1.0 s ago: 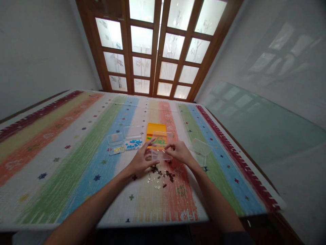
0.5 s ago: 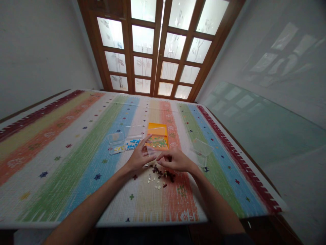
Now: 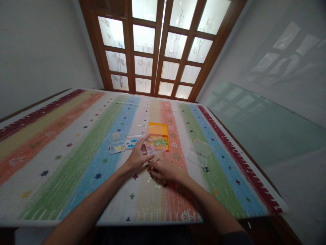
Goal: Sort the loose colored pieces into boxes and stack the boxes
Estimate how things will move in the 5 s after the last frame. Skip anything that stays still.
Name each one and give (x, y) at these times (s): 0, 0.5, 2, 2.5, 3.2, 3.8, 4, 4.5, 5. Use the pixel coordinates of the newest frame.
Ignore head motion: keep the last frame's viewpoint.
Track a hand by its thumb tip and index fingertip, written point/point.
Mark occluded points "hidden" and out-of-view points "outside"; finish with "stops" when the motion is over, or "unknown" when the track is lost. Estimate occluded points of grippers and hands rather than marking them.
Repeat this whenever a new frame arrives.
clear plastic box with hinged lid: (155, 144) (159, 149) (157, 145) (156, 146) (156, 146) (159, 148) (161, 151) (160, 150) (157, 146)
left hand: (155, 155)/(151, 135) (157, 161)/(156, 139) (155, 157)/(153, 138) (155, 157)/(154, 139) (155, 157)/(154, 139) (157, 161)/(156, 142) (159, 163)/(159, 144) (158, 162)/(157, 143) (156, 157)/(154, 140)
right hand: (152, 171)/(150, 173) (167, 152)/(165, 153) (169, 172)/(169, 175) (171, 171)/(170, 174) (168, 171)/(168, 173) (166, 154)/(164, 154) (162, 156)/(160, 156) (165, 157)/(164, 157) (170, 169)/(167, 170)

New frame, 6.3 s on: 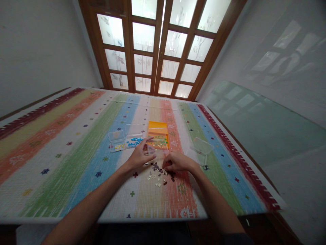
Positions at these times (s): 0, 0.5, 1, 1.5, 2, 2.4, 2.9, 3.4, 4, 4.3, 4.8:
clear plastic box with hinged lid: (157, 144) (158, 145) (161, 150) (161, 150) (160, 148) (158, 147) (158, 146) (158, 146) (158, 146) (158, 145) (161, 149)
left hand: (155, 156)/(154, 139) (156, 157)/(155, 140) (159, 163)/(159, 143) (158, 161)/(158, 142) (158, 160)/(157, 142) (157, 158)/(156, 140) (157, 157)/(155, 139) (156, 157)/(155, 140) (157, 157)/(155, 140) (157, 157)/(155, 139) (159, 161)/(158, 142)
right hand: (168, 169)/(164, 170) (166, 166)/(163, 167) (165, 153)/(161, 154) (167, 153)/(162, 151) (167, 154)/(162, 154) (162, 162)/(159, 162) (160, 171)/(158, 172) (159, 171)/(159, 172) (159, 171)/(157, 172) (158, 172)/(157, 174) (165, 153)/(164, 154)

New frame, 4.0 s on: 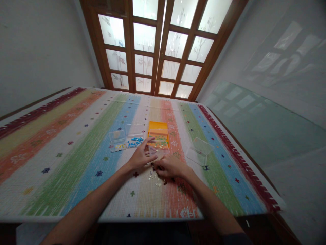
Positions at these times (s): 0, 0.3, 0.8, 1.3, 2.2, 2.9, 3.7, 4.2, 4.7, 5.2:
right hand: (159, 171)/(157, 172) (158, 172)/(157, 174) (165, 153)/(164, 154) (167, 154)/(166, 156) (166, 162)/(164, 163) (168, 150)/(165, 149) (167, 174)/(164, 176) (166, 175)/(164, 178) (168, 149)/(168, 150) (169, 150)/(167, 150)

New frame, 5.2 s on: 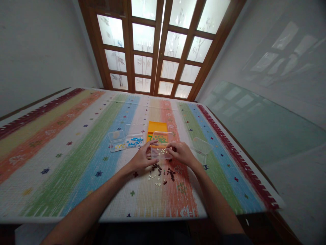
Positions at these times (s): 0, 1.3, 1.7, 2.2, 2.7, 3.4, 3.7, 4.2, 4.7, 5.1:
right hand: (169, 150)/(167, 150) (165, 180)/(165, 183) (162, 158)/(162, 159) (156, 151)/(154, 149) (156, 150)/(153, 152) (159, 152)/(155, 152) (154, 177)/(151, 176) (153, 176)/(149, 176) (157, 150)/(155, 151) (156, 151)/(154, 151)

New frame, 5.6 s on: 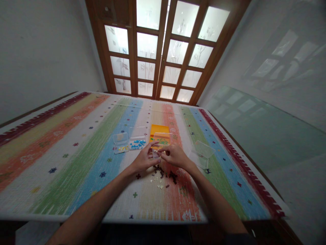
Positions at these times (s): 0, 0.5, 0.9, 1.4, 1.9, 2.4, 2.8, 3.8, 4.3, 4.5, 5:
small shiny gold piece: (152, 180) (151, 182) (152, 168) hidden hidden hidden hidden hidden hidden hidden hidden
right hand: (162, 154)/(157, 155) (155, 183)/(153, 183) (154, 170)/(152, 169) (157, 156)/(154, 157) (163, 160)/(161, 161) (160, 178)/(157, 179) (161, 180)/(158, 181) (163, 154)/(162, 155) (165, 155)/(161, 155) (164, 176)/(162, 176) (161, 189)/(159, 189)

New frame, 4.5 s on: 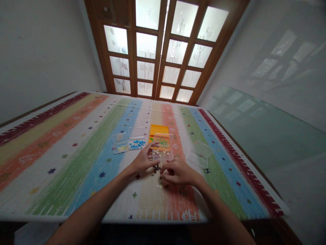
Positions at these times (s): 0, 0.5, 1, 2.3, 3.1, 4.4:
right hand: (163, 176)/(161, 176) (161, 189)/(159, 189) (162, 187)/(160, 190) (160, 186)/(161, 185) (164, 184)/(159, 184) (159, 185)/(159, 184)

